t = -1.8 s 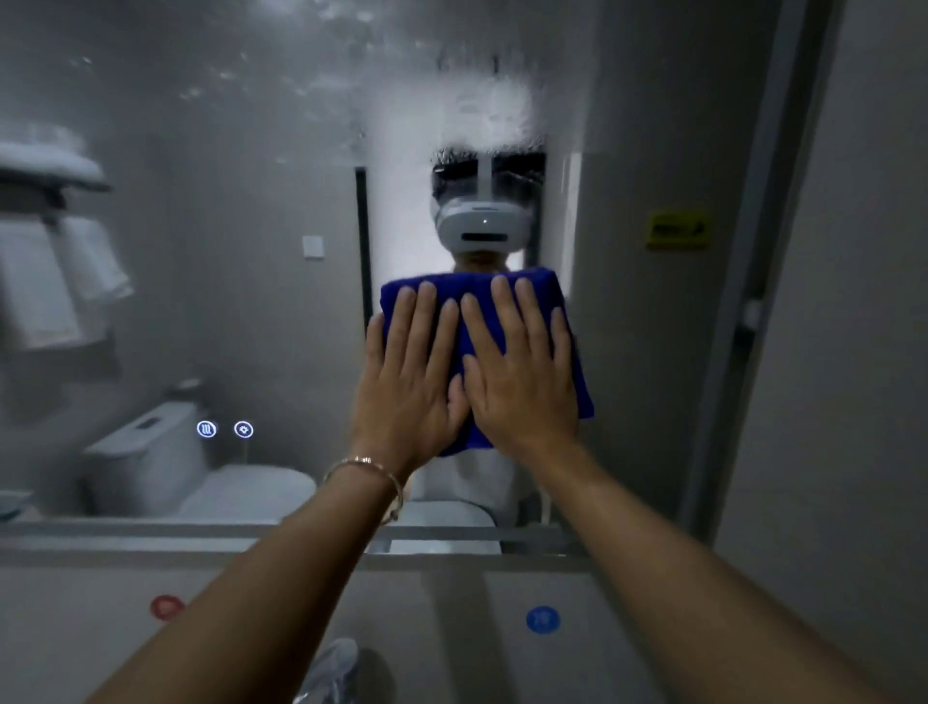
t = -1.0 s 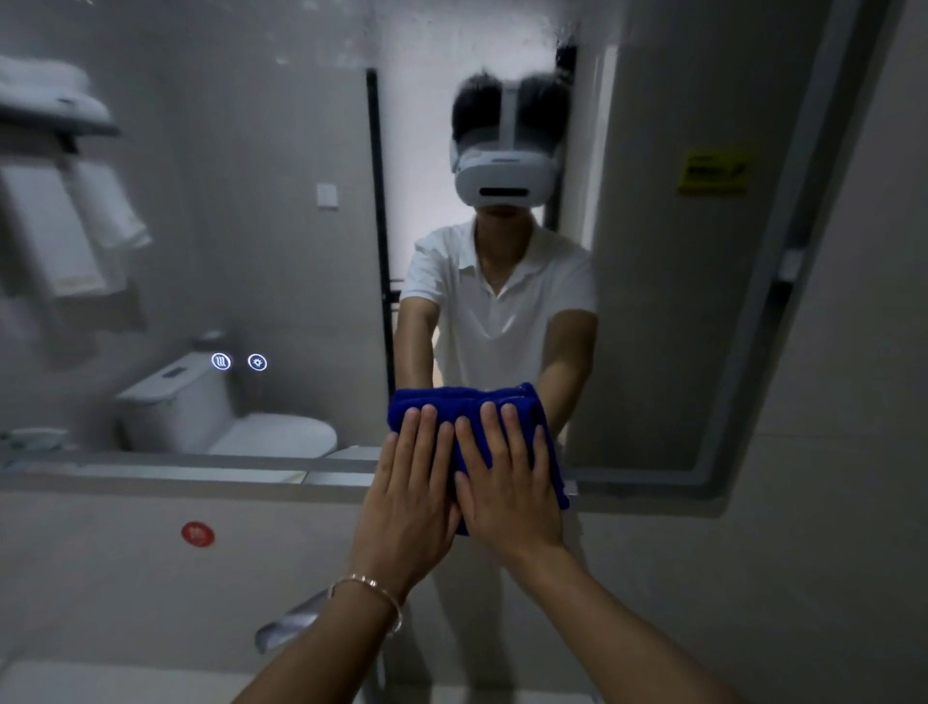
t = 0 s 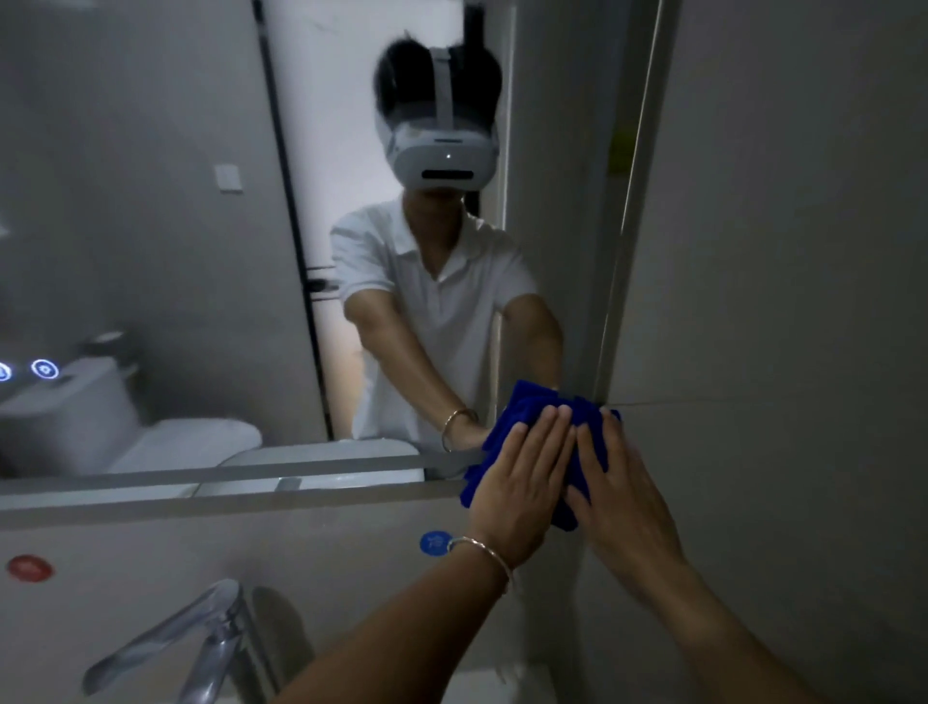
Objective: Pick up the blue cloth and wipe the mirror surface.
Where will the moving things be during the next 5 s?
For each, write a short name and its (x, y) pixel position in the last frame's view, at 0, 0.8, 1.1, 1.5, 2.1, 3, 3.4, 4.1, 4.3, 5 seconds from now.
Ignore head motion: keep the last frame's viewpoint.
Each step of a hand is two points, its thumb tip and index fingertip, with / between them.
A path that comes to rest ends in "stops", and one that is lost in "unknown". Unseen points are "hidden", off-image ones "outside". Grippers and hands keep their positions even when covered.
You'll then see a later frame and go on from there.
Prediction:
folded blue cloth: (539, 454) (178, 294) outside outside outside outside outside outside outside outside
left hand: (546, 489)/(565, 420) (160, 319)/(123, 208) outside outside outside outside outside outside outside outside
right hand: (556, 502)/(587, 406) (156, 298)/(172, 198) outside outside outside outside outside outside outside outside

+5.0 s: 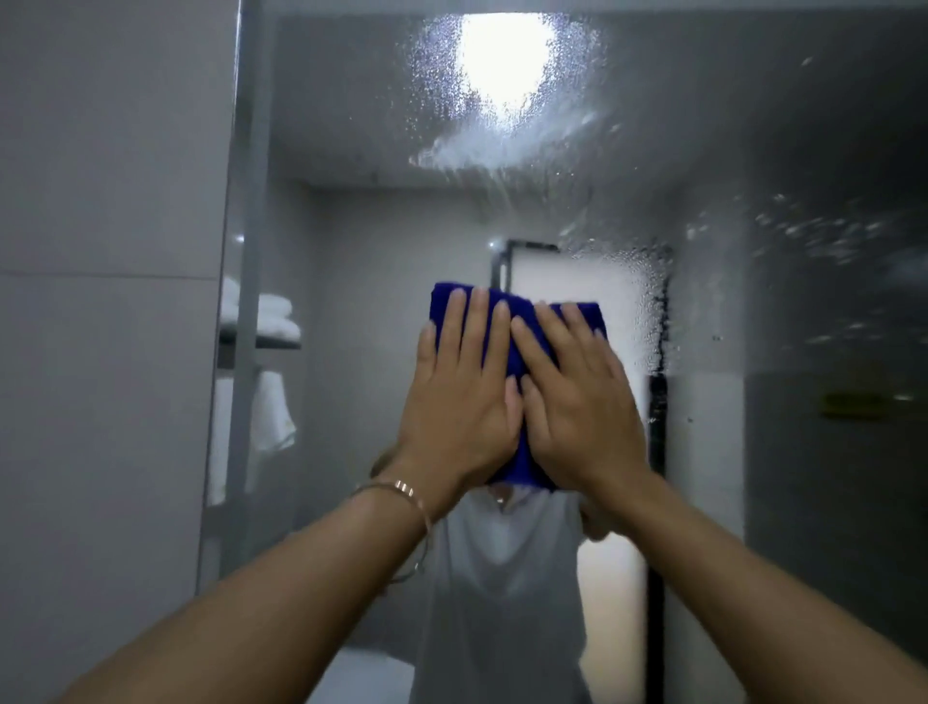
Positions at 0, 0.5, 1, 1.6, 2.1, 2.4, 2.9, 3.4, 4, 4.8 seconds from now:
folded blue cloth: (515, 386) (582, 300) (637, 461) (720, 242) (784, 441) (808, 362) (866, 323) (922, 414) outside outside
left hand: (508, 378)/(491, 309) (584, 289)/(567, 220) (637, 454)/(621, 381) (734, 228)/(716, 159) (787, 423)/(765, 355) (814, 354)/(788, 279) (890, 314)/(862, 245) outside/(906, 329) outside outside
right hand: (525, 374)/(518, 319) (605, 286)/(601, 228) (658, 452)/(659, 383) (758, 222)/(746, 166) (802, 424)/(808, 356) (841, 350)/(823, 288) (907, 307)/(901, 246) outside outside outside

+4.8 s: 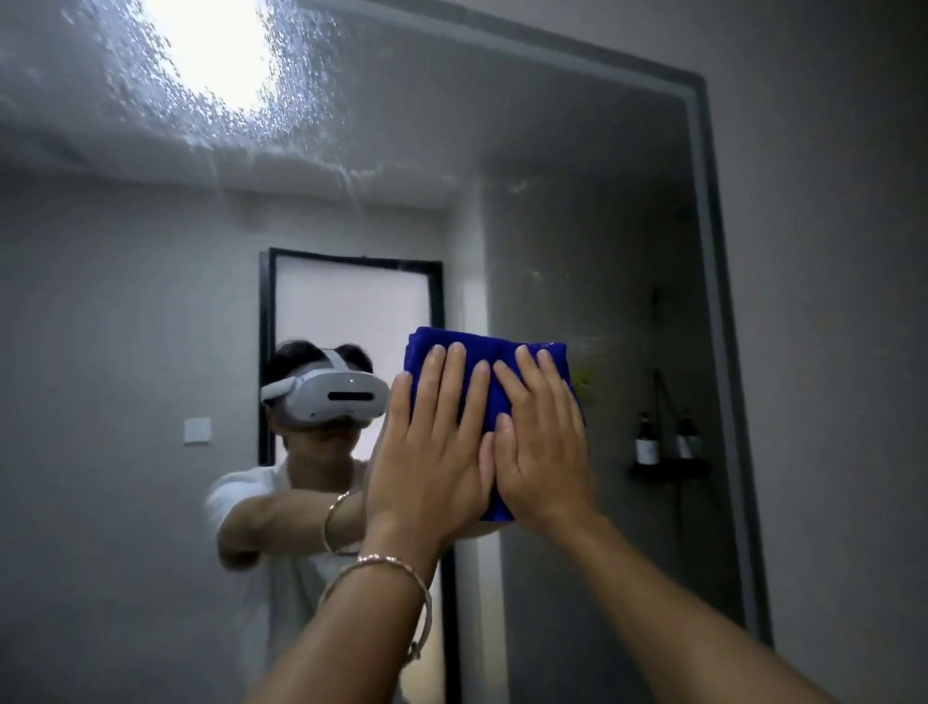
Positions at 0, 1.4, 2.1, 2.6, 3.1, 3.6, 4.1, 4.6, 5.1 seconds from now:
folded blue cloth: (481, 424) (608, 418) (655, 281) (699, 393) (702, 288) (686, 324) (446, 262) outside outside
left hand: (490, 427)/(474, 359) (599, 421)/(578, 361) (674, 276)/(650, 220) (706, 399)/(684, 343) (722, 287)/(702, 233) (687, 318)/(677, 267) (422, 262)/(405, 189) outside outside
right hand: (503, 414)/(502, 357) (622, 396)/(612, 351) (674, 266)/(660, 229) (710, 376)/(701, 334) (722, 272)/(711, 236) (691, 309)/(685, 269) (435, 245)/(431, 180) outside outside

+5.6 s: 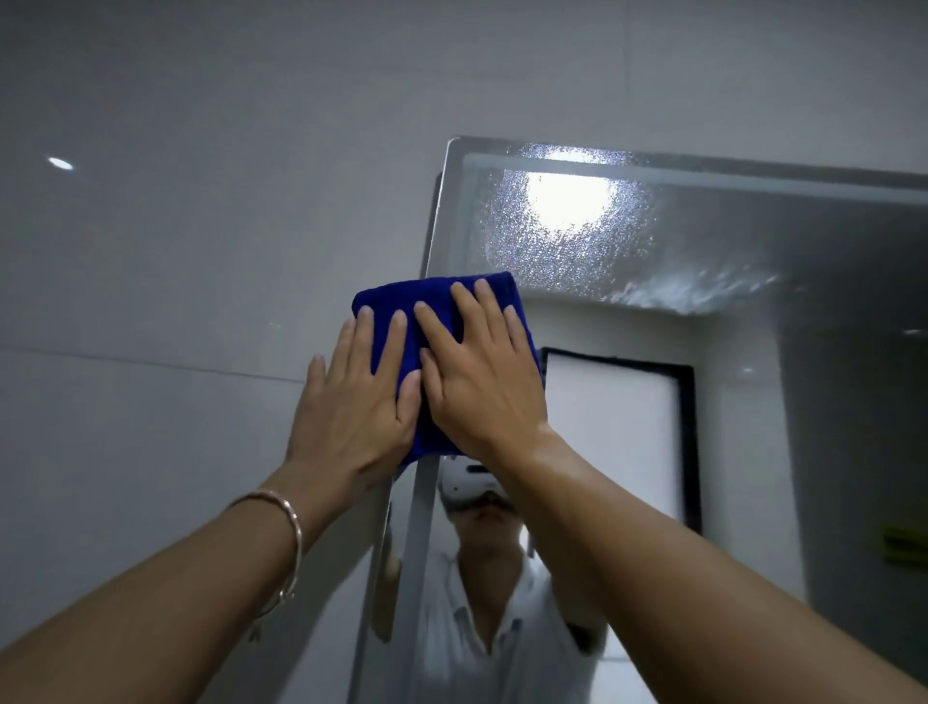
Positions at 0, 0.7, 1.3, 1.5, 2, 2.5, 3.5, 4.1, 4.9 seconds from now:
folded blue cloth: (444, 367) (562, 457) (526, 334) (534, 418) (622, 394) (656, 305) (746, 320) (812, 336) (914, 321)
left hand: (411, 374)/(389, 307) (531, 462)/(512, 389) (503, 332)/(482, 271) (512, 425)/(493, 361) (614, 392)/(587, 324) (655, 303)/(632, 243) (754, 314)/(734, 247) (823, 332)/(802, 264) outside/(916, 250)
right hand: (428, 346)/(430, 305) (553, 463)/(559, 396) (520, 328)/(521, 279) (538, 417)/(534, 368) (634, 383)/(629, 330) (671, 288)/(667, 245) (775, 301)/(762, 256) (837, 321)/(832, 275) outside/(924, 261)

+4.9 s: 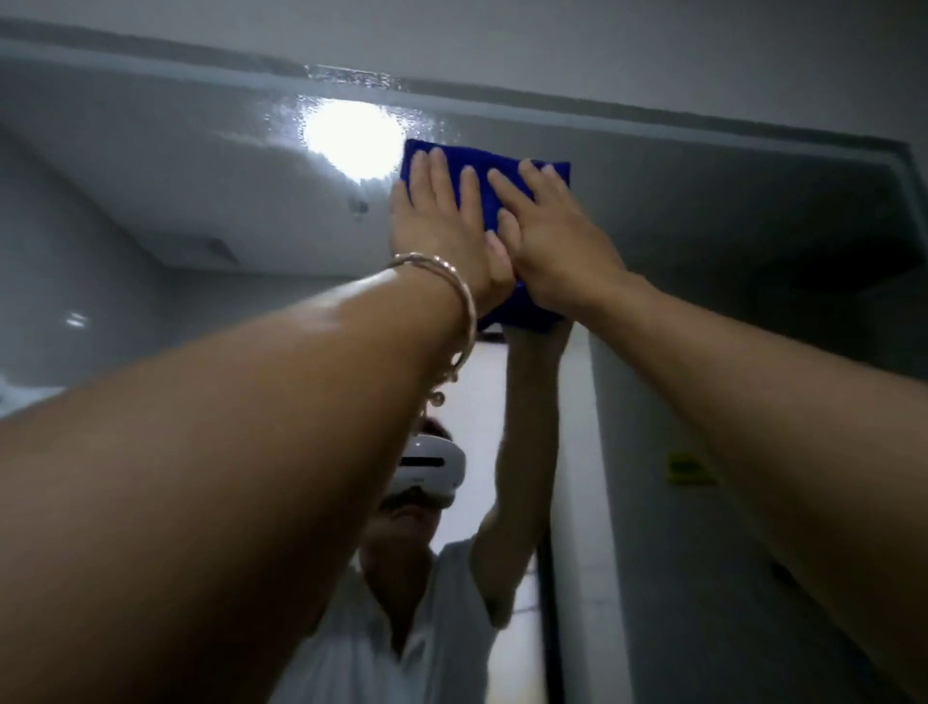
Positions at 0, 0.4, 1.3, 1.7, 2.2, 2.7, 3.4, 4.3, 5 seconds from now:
folded blue cloth: (486, 238) (611, 368) (634, 344) (701, 318) (772, 268) (853, 372) outside outside (659, 411)
left hand: (489, 223)/(464, 158) (620, 368)/(584, 284) (639, 336)/(613, 255) (710, 312)/(684, 240) (786, 266)/(755, 206) (869, 379)/(822, 306) outside outside/(924, 269) (634, 426)/(607, 345)
right hand: (494, 229)/(500, 177) (630, 349)/(605, 291) (652, 324)/(632, 273) (719, 305)/(710, 258) (798, 244)/(782, 200) (879, 356)/(837, 313) outside outside (668, 411)/(647, 341)

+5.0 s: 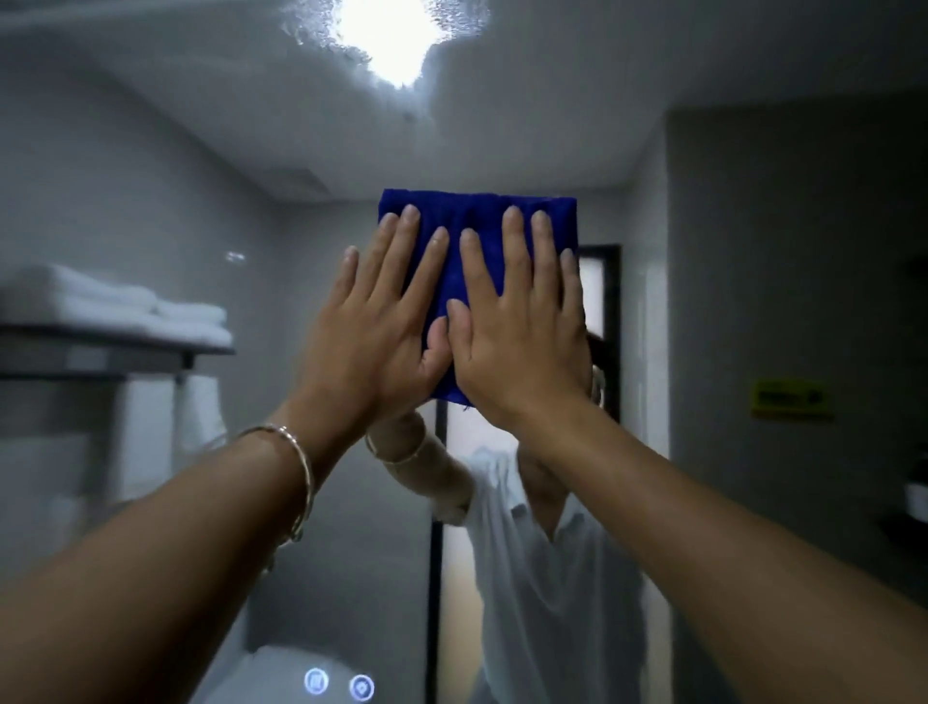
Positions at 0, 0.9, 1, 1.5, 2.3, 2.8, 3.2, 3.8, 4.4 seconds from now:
folded blue cloth: (478, 299) (740, 348) (822, 387) (860, 579) (72, 523) outside outside outside (509, 651)
left hand: (440, 312)/(429, 231) (756, 362)/(723, 268) (848, 402)/(812, 303) (819, 603)/(811, 498) (44, 542)/(38, 463) outside outside outside (514, 679)/(526, 575)
right hand: (459, 294)/(479, 224) (749, 356)/(764, 272) (835, 395)/(853, 311) (836, 595)/(877, 516) (41, 534)/(85, 457) outside outside outside (524, 663)/(588, 597)

